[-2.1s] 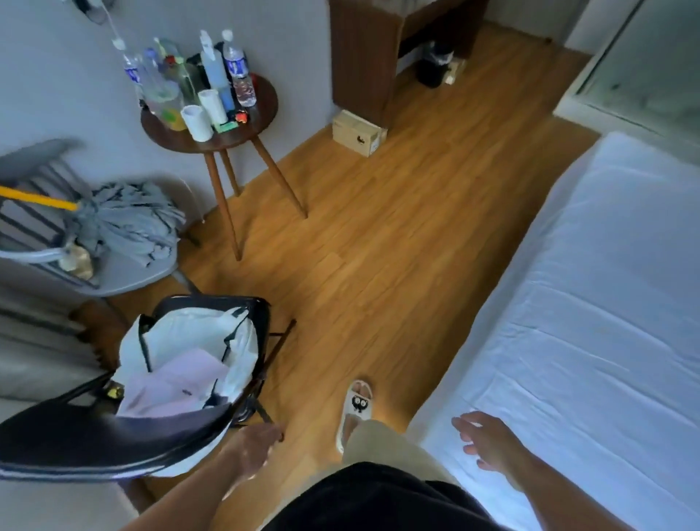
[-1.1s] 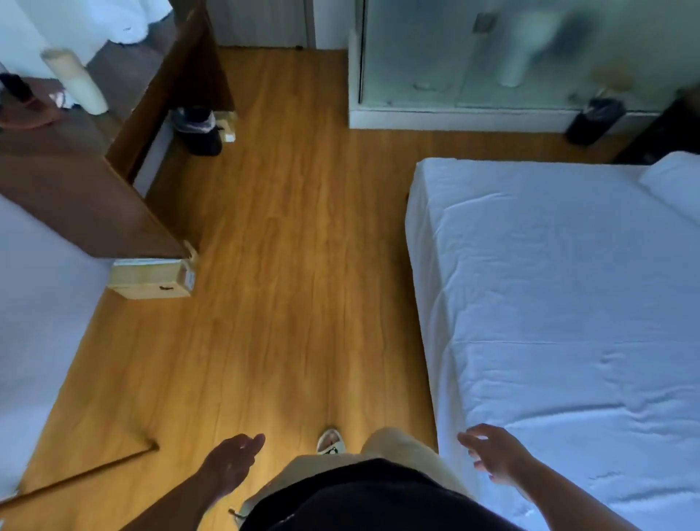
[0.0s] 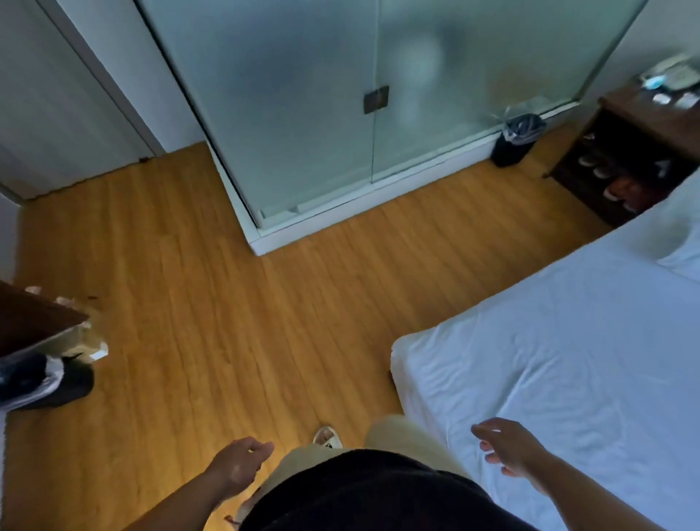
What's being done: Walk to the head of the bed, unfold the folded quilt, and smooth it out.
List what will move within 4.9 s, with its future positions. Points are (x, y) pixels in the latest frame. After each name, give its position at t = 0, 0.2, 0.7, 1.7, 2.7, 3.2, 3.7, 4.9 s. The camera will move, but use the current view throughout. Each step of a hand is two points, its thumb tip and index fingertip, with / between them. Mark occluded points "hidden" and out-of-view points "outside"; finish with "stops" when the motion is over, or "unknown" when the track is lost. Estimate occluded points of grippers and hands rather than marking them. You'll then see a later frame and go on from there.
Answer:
white quilt: (682, 239) (682, 239) (682, 239) (682, 239) (682, 239) outside outside outside
left hand: (269, 445)/(261, 463) (269, 342)/(251, 344) (374, 182)/(368, 190) (643, 124)/(630, 124) outside outside outside outside
right hand: (476, 435)/(480, 442) (446, 364)/(448, 371) (488, 236)/(487, 246) (666, 210)/(654, 218) outside outside outside outside

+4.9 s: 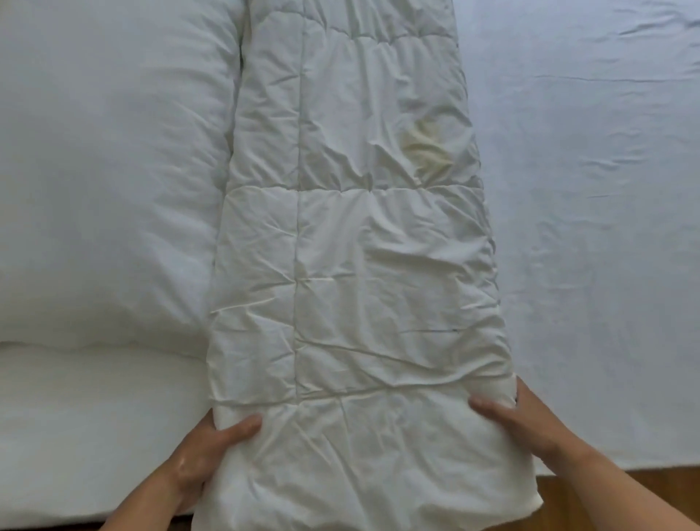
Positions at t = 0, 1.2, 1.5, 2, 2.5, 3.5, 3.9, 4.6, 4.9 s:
white quilt: (355, 208) (366, 49) (368, 15) (354, 52) (356, 61) (380, 311) (375, 363) hidden hidden
left hand: (268, 425)/(259, 400) (273, 57)/(242, 78) (281, 81)/(244, 45) (327, 51)/(309, 22) (340, 104)/(330, 77) (290, 425)/(268, 371) (275, 488)/(249, 450) outside unknown
right hand: (467, 401)/(486, 371) (414, 128)/(448, 101) (412, 131)/(439, 113) (376, 71)/(393, 44) (358, 115)/(374, 88) (415, 390)/(423, 338) (464, 490)/(492, 441) outside outside

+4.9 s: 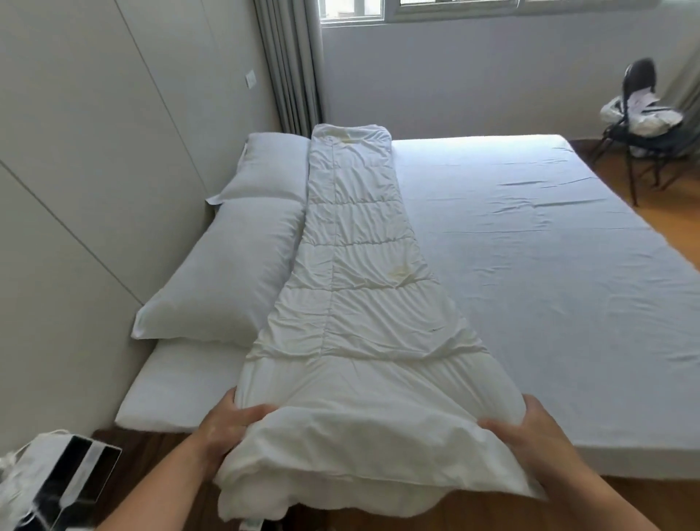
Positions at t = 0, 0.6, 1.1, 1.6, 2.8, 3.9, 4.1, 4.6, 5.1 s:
white quilt: (361, 290) (385, 446) (382, 426) (355, 249) (353, 222) (355, 233) (354, 233) (357, 261) (358, 271)
left hand: (283, 411)/(267, 395) outside outside/(186, 493) (244, 252)/(247, 243) (332, 227)/(320, 218) (333, 238)/(329, 246) (325, 231)/(320, 231) (334, 250)/(329, 240) (322, 326)/(289, 324)
right hand: (477, 422)/(501, 402) outside outside (472, 229)/(470, 219) (376, 224)/(383, 210) (380, 234)/(391, 242) (385, 230)/(391, 228) (375, 254)/(378, 245) (400, 312)/(421, 296)

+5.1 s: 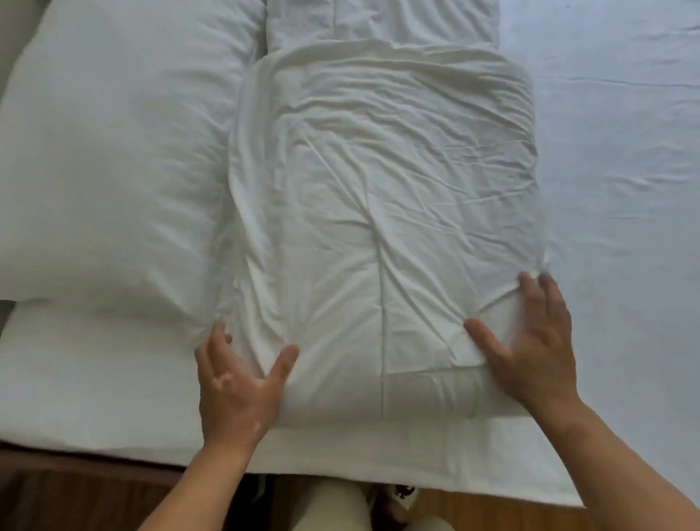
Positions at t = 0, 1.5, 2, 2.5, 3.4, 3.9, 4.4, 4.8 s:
white quilt: (383, 208) (381, 229) (387, 235) (390, 227) hidden hidden hidden hidden
left hand: (296, 350)/(228, 326) (299, 287)/(266, 243) (295, 434)/(261, 365) (276, 428)/(261, 419) unknown
right hand: (469, 320)/(519, 278) (475, 304)/(498, 257) (489, 431)/(491, 390) (513, 467)/(519, 421) unknown

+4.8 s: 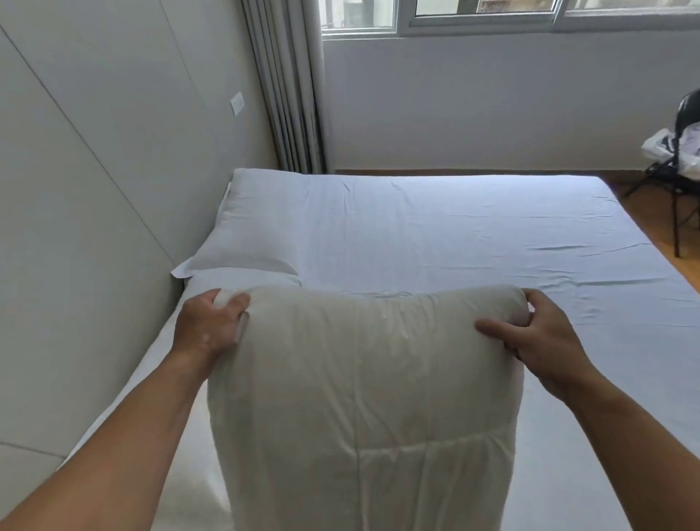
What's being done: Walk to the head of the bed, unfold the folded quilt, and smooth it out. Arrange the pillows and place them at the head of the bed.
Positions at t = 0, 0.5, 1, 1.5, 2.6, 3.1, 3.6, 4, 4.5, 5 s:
white quilt: (366, 405) (359, 341) (357, 318) (357, 308) (358, 346) (355, 358) (355, 358) (358, 343) (365, 350) (374, 345)
left hand: (247, 290)/(240, 309) (314, 278)/(301, 264) (349, 298)/(342, 278) (345, 290)/(337, 272) (333, 376)/(336, 348) (341, 378)/(340, 354) (341, 346)/(339, 321) (343, 298)/(337, 282) (343, 299)/(336, 284) (265, 339)/(257, 324)
right hand: (475, 324)/(495, 298) (395, 299)/(408, 272) (378, 295)/(389, 279) (384, 290)/(393, 275) (383, 373)/(389, 347) (369, 394)/(376, 363) (380, 350)/(388, 324) (381, 297)/(390, 282) (382, 300)/(390, 284) (300, 333)/(302, 314)

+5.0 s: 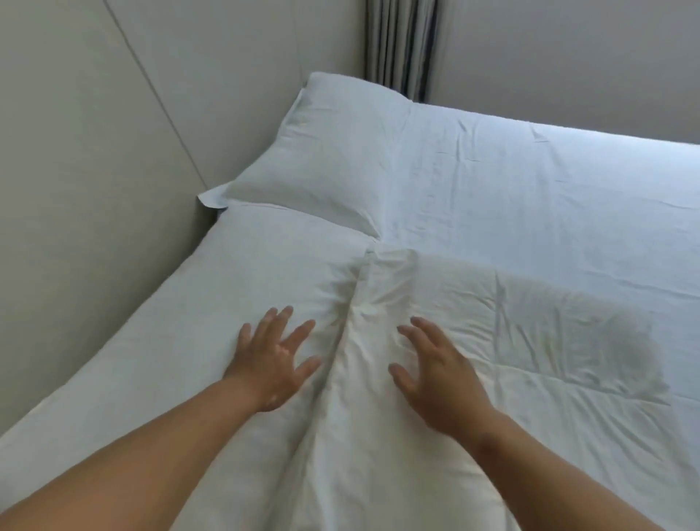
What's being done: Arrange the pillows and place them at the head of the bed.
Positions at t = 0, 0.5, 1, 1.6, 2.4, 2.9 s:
white pillow: (202, 350) (195, 370) (135, 403) hidden hidden outside
left hand: (320, 353)/(310, 316) (136, 354)/(117, 335) (106, 383)/(109, 357) unknown
right hand: (390, 365)/(398, 324) (220, 397)/(294, 373) (158, 417)/(190, 379) unknown

